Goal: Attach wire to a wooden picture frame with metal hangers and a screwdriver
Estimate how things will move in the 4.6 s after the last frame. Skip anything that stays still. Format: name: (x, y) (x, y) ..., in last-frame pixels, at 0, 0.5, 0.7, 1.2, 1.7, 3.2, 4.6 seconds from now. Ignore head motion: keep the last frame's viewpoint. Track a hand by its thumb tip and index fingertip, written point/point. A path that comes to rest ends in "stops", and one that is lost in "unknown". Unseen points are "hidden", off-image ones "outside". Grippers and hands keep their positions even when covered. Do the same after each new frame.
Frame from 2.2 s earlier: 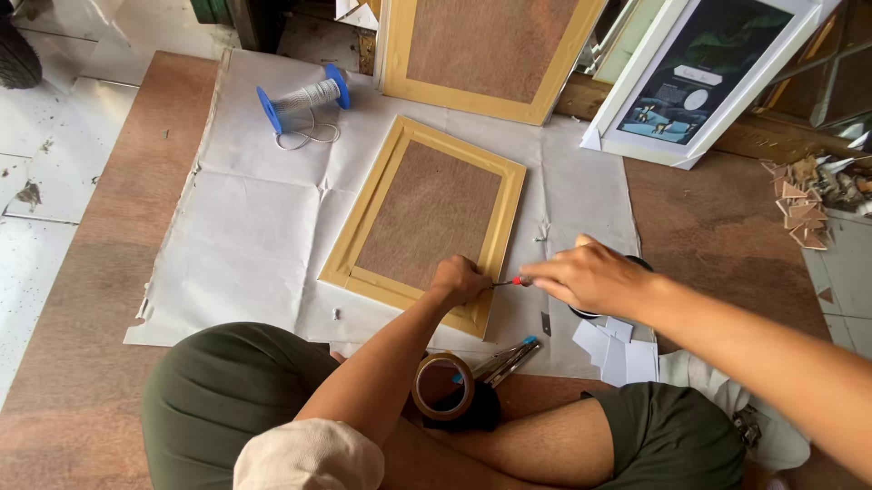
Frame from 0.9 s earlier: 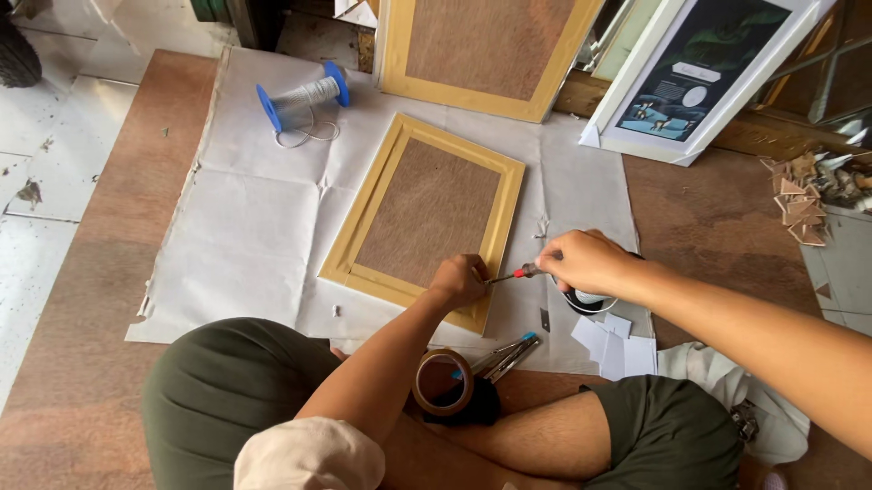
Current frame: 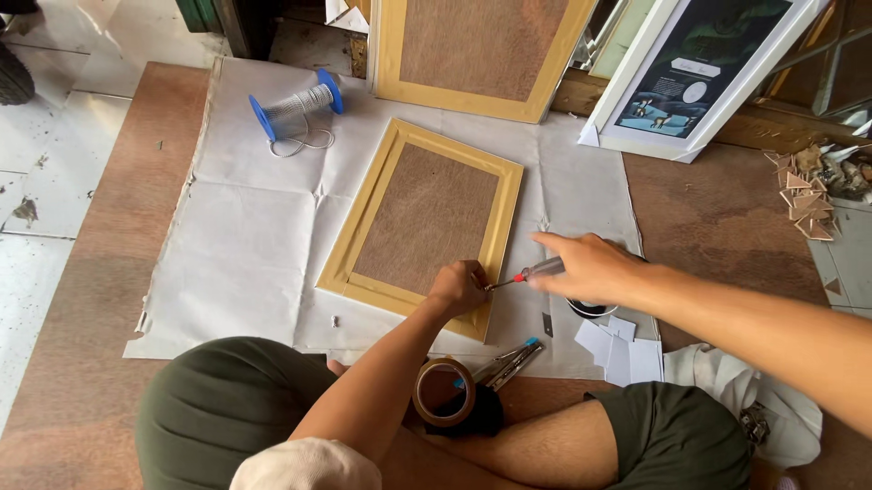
red-collared screwdriver: (523, 276) (517, 280) (512, 284) (515, 279) (510, 273) (570, 329) (504, 292)
small metal ring hanger: (485, 286) hidden hidden hidden hidden (563, 206) (563, 206)
left hand: (488, 297)/(484, 287) (487, 294)/(484, 288) (487, 298)/(483, 289) (485, 295)/(483, 288) (485, 297)/(479, 292) (328, 215)/(325, 214) (461, 267)/(476, 259)
right hand: (533, 289)/(528, 243) (563, 276)/(532, 276) (521, 278)/(513, 281) (530, 265)/(524, 267) (520, 258)/(520, 255) (547, 334)/(535, 317) (503, 299)/(495, 281)

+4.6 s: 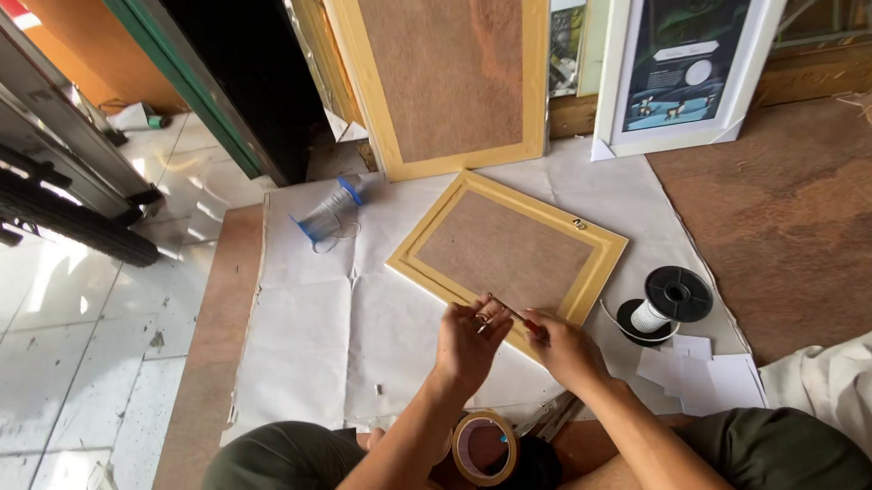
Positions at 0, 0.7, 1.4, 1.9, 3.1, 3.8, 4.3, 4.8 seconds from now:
red-collared screwdriver: (529, 325) (524, 327) (536, 314) (531, 321) (546, 311) (539, 327) (524, 331) (522, 332)
small metal ring hanger: (481, 321) hidden hidden (503, 323) (513, 321) (509, 325) stops
left hand: (473, 309)/(493, 298) (482, 304)/(517, 315) (505, 306)/(524, 306) (493, 309)/(518, 302) (518, 331)/(514, 325) (502, 328)/(502, 325) (506, 334)/(504, 330) (506, 334)/(506, 331)
right hand: (527, 332)/(518, 316) (515, 330)/(514, 324) (509, 325)/(507, 315) (505, 333)/(517, 335) (519, 325)/(520, 318) (556, 350)/(555, 317) (546, 339)/(537, 328) (554, 344)/(530, 339)

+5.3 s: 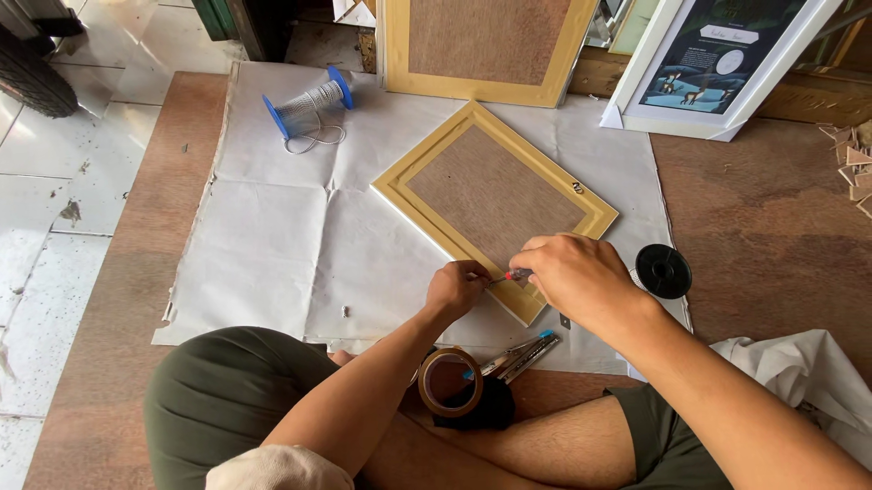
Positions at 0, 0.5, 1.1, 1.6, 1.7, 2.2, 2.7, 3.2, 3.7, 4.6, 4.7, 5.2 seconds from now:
red-collared screwdriver: (512, 275) (508, 270) (499, 262) (503, 264) (505, 265) (503, 276) (501, 275) (704, 92) (568, 245) (569, 252) (570, 249) (564, 257)
small metal ring hanger: hidden hidden hidden hidden hidden (490, 281) (484, 254) (475, 216) (509, 253) (520, 276) (520, 272) (521, 279)
left hand: (484, 282)/(490, 279) (482, 280)/(488, 277) (479, 279)/(484, 275) (484, 280)/(487, 275) (482, 281)/(486, 277) (483, 282)/(487, 278) (482, 282)/(488, 276) (471, 210)/(472, 212) (505, 249)/(509, 241) (517, 271)/(535, 254) (516, 269)/(534, 254) (516, 272)/(535, 264)
right hand: (536, 279)/(516, 268) (532, 270)/(514, 265) (516, 261)/(503, 263) (511, 258)/(499, 238) (526, 258)/(511, 262) (513, 277)/(513, 288) (505, 268)/(511, 277) (792, 110)/(756, 107) (531, 261)/(534, 253) (525, 258)/(527, 250) (526, 256)/(528, 247) (526, 267)/(527, 260)

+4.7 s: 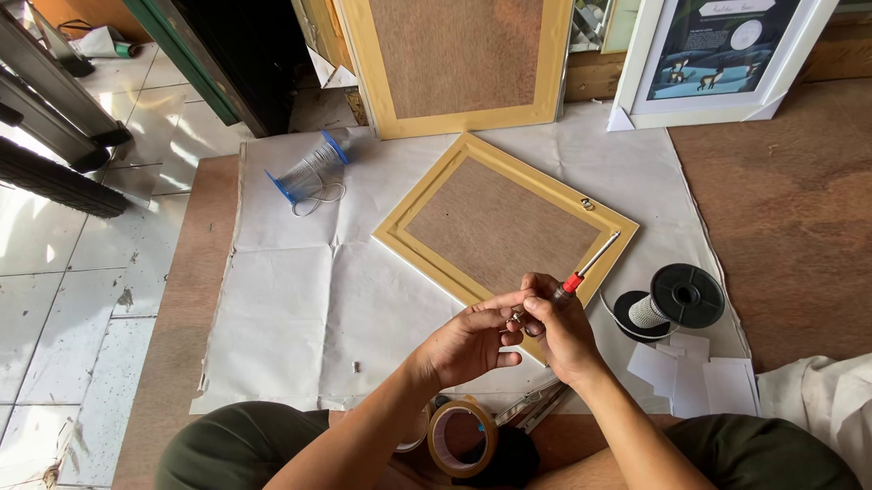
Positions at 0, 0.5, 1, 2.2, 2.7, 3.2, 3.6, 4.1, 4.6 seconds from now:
red-collared screwdriver: (571, 283) (565, 292) (563, 295) (559, 280) (537, 316) (525, 326) stops
left hand: (511, 314)/(530, 293) (512, 316)/(532, 304) (513, 319)/(531, 309) (509, 306)/(521, 284) (498, 314)/(499, 309) stops
right hand: (522, 296)/(525, 286) (524, 308)/(526, 299) (525, 309)/(526, 302) (520, 295)/(520, 285) (574, 333)/(564, 311) (558, 339)/(542, 318) (553, 340)/(536, 318) stops

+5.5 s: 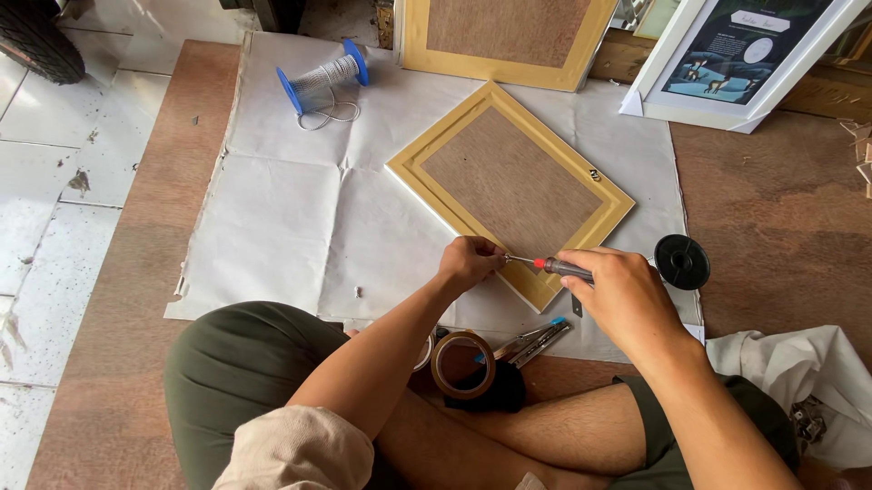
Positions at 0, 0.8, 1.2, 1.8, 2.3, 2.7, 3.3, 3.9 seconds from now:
red-collared screwdriver: (542, 263) (535, 250) (534, 251) (524, 254) (532, 262) (530, 256) (544, 263) (542, 257)
left hand: (502, 263)/(501, 258) (502, 255)/(505, 251) (502, 255)/(507, 253) (499, 257)/(502, 253) (501, 256)/(503, 253) (499, 259)/(501, 254) (499, 261)/(501, 255) (499, 266)/(493, 242)
right hand: (571, 278)/(557, 257) (561, 250)/(545, 243) (563, 249)/(547, 246) (523, 244)/(532, 248) (547, 257)/(547, 255) (543, 256)/(537, 253) (556, 260)/(555, 232) (567, 253)/(557, 245)

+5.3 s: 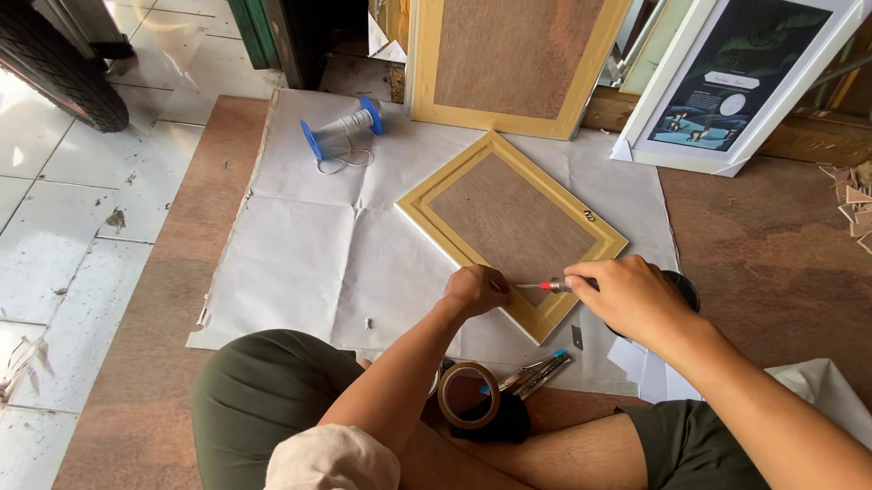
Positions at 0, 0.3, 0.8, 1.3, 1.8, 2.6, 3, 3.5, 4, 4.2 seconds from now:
right hand: (576, 277)/(569, 279) (577, 290)/(569, 288) (582, 301)/(565, 288) (570, 305)/(555, 293) (575, 305)/(560, 293) (573, 302)/(558, 289) (575, 304)/(557, 295) (551, 285)/(552, 275) (563, 293)/(550, 270) (586, 301)/(564, 289)

